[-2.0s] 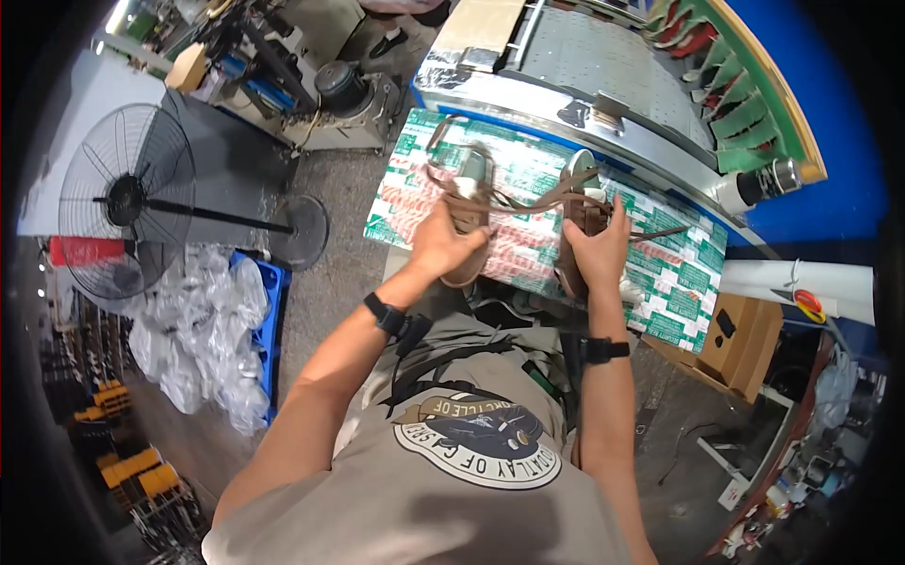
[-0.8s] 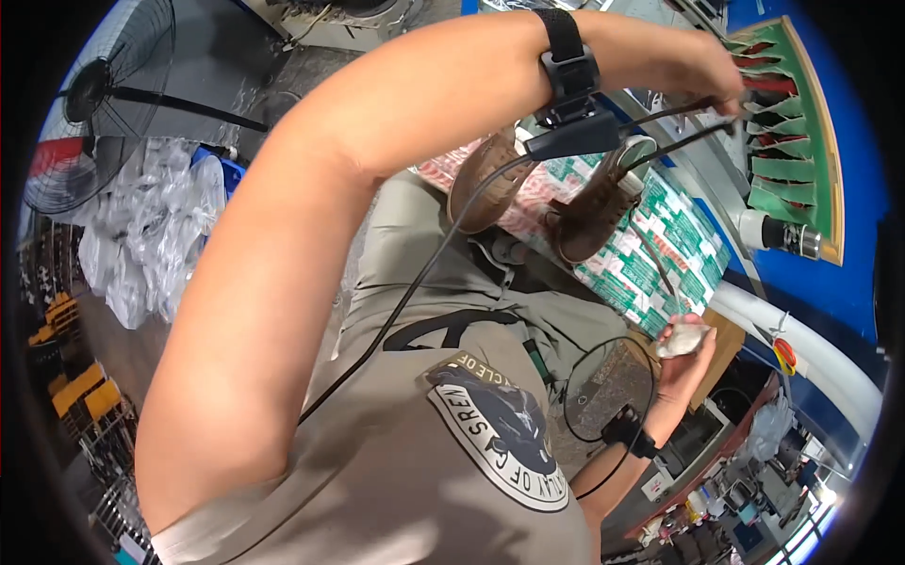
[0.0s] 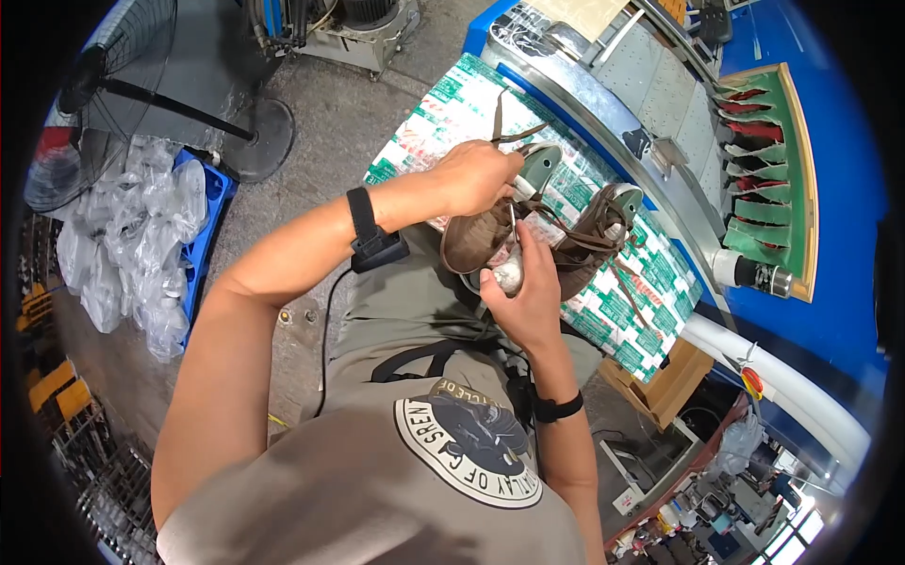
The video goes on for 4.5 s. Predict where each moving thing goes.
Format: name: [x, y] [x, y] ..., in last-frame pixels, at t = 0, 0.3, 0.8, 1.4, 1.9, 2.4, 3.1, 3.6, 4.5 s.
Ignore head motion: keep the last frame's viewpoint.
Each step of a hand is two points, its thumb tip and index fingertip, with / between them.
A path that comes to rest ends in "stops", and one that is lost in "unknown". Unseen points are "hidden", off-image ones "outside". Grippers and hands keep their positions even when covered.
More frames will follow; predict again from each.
brown lace-up shoe: [492, 219] [492, 219] [492, 219] [499, 207] [494, 222] [506, 207] [506, 207] [506, 207] [498, 212]
lace hook tool with white handle: [509, 271] [504, 272] [502, 259] [413, 276] [432, 337] [433, 309] [537, 293] [532, 276] [537, 320]
left hand: [507, 191]/[504, 177] [538, 186]/[521, 193] [540, 146]/[548, 131] [551, 169]/[560, 151] [548, 192]/[560, 175] [519, 138]/[473, 162] [514, 55]/[545, 85] [479, 78]/[475, 78] [522, 195]/[561, 166]
right hand: [484, 275]/[523, 225] [481, 277]/[517, 226] [482, 261]/[525, 213] [404, 283]/[423, 235] [417, 344]/[442, 272] [407, 334]/[444, 250] [532, 285]/[523, 272] [507, 274]/[536, 233] [514, 317]/[555, 276]

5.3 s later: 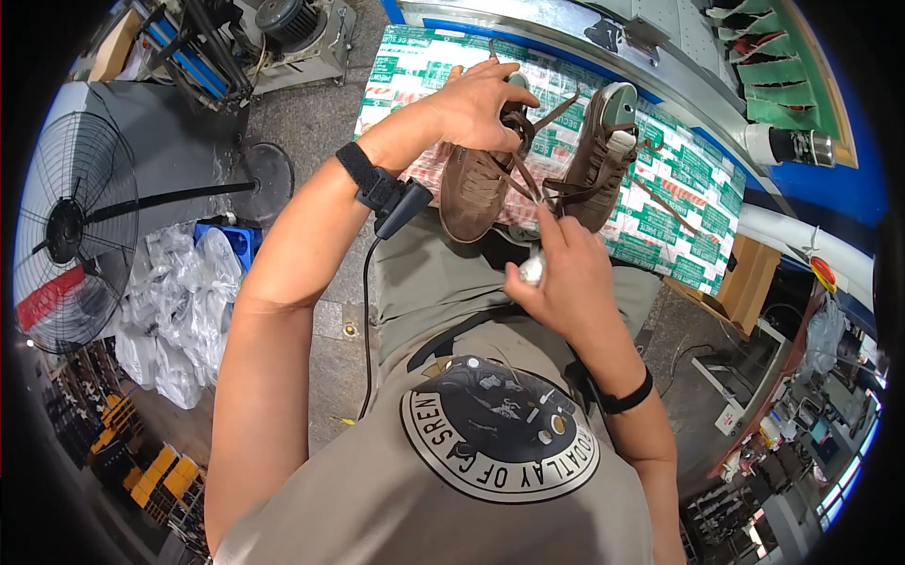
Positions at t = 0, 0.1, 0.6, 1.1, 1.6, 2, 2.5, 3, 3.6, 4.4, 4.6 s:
brown lace-up shoe: [478, 172] [478, 171] [472, 172] [480, 154] [509, 148] [456, 110] [523, 95] stops
lace hook tool with white handle: [533, 266] [546, 276] [491, 231] [450, 231] [627, 260] [640, 218] [648, 243] [619, 244] [612, 225] [622, 223] [631, 287]
left hand: [506, 140]/[533, 99] [507, 142]/[534, 102] [511, 142]/[538, 106] [503, 141]/[532, 103] [507, 167]/[474, 100] [440, 115]/[405, 64] [580, 197]/[566, 193] [685, 27]/[676, 14] [608, 108]/[606, 84] [619, 111]/[601, 86] [617, 110]/[601, 86]
right hand: [516, 272]/[544, 210] [523, 279]/[553, 219] [471, 233]/[497, 168] [430, 236]/[454, 183] [603, 259]/[644, 214] [624, 218]/[646, 189] [639, 243]/[647, 213] [604, 252]/[612, 212] [589, 229]/[611, 179] [606, 219]/[639, 180] [614, 283]/[652, 240]

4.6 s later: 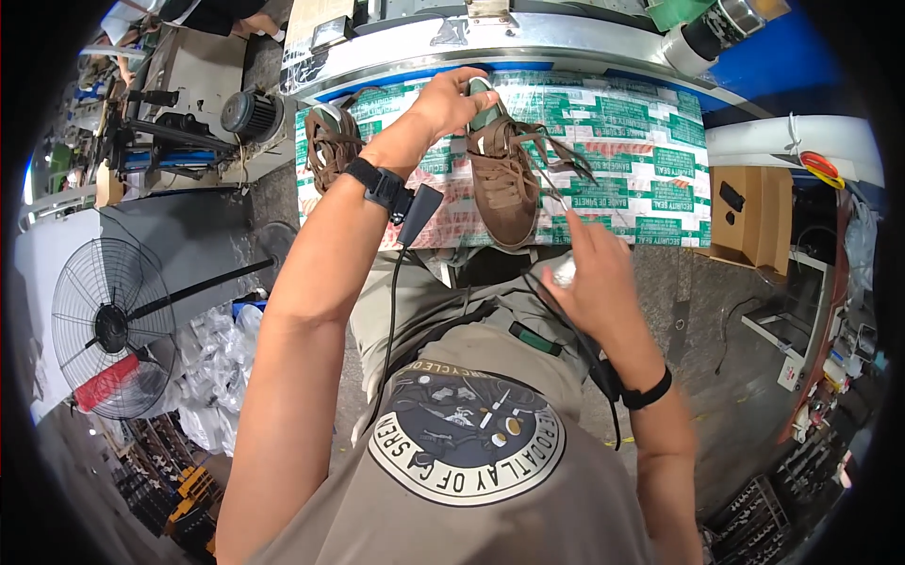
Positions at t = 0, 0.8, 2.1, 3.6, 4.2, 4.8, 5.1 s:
brown lace-up shoe: [501, 165] [499, 163] [498, 162] [498, 162] [499, 169] [496, 158] [386, 88]
lace hook tool with white handle: [564, 268] [539, 249] [443, 284] [497, 246] [566, 207] [625, 174] [625, 174]
left hand: [500, 94]/[485, 77] [503, 96]/[487, 75] [504, 98]/[485, 73] [505, 96]/[487, 75] [497, 107]/[469, 81] [383, 170]/[328, 147] [386, 175]/[333, 148]
right hand: [547, 269]/[571, 211] [525, 250]/[542, 192] [429, 302]/[429, 247] [482, 252]/[495, 195] [591, 171]/[618, 134] [502, 177]/[546, 138] [471, 98]/[481, 64]

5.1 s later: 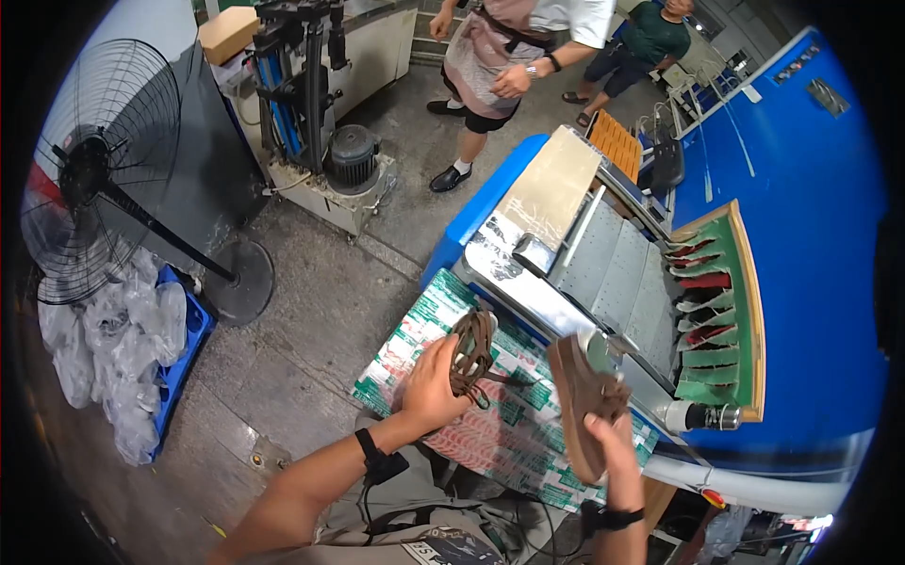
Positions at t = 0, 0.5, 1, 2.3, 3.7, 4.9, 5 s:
brown lace-up shoe: [468, 362] [477, 357] [463, 373] [573, 223] hidden hidden hidden
brown lace-up shoe: [587, 403] [576, 198] [563, 205] hidden hidden hidden hidden
left hand: [471, 393]/[453, 337] [482, 399]/[467, 344] [476, 423]/[448, 370] [431, 368]/[440, 341] [424, 353]/[431, 326] stops
right hand: [589, 417]/[595, 385] [581, 231]/[594, 213] [450, 397]/[486, 368] [558, 337]/[579, 308] [592, 464]/[608, 453] stops

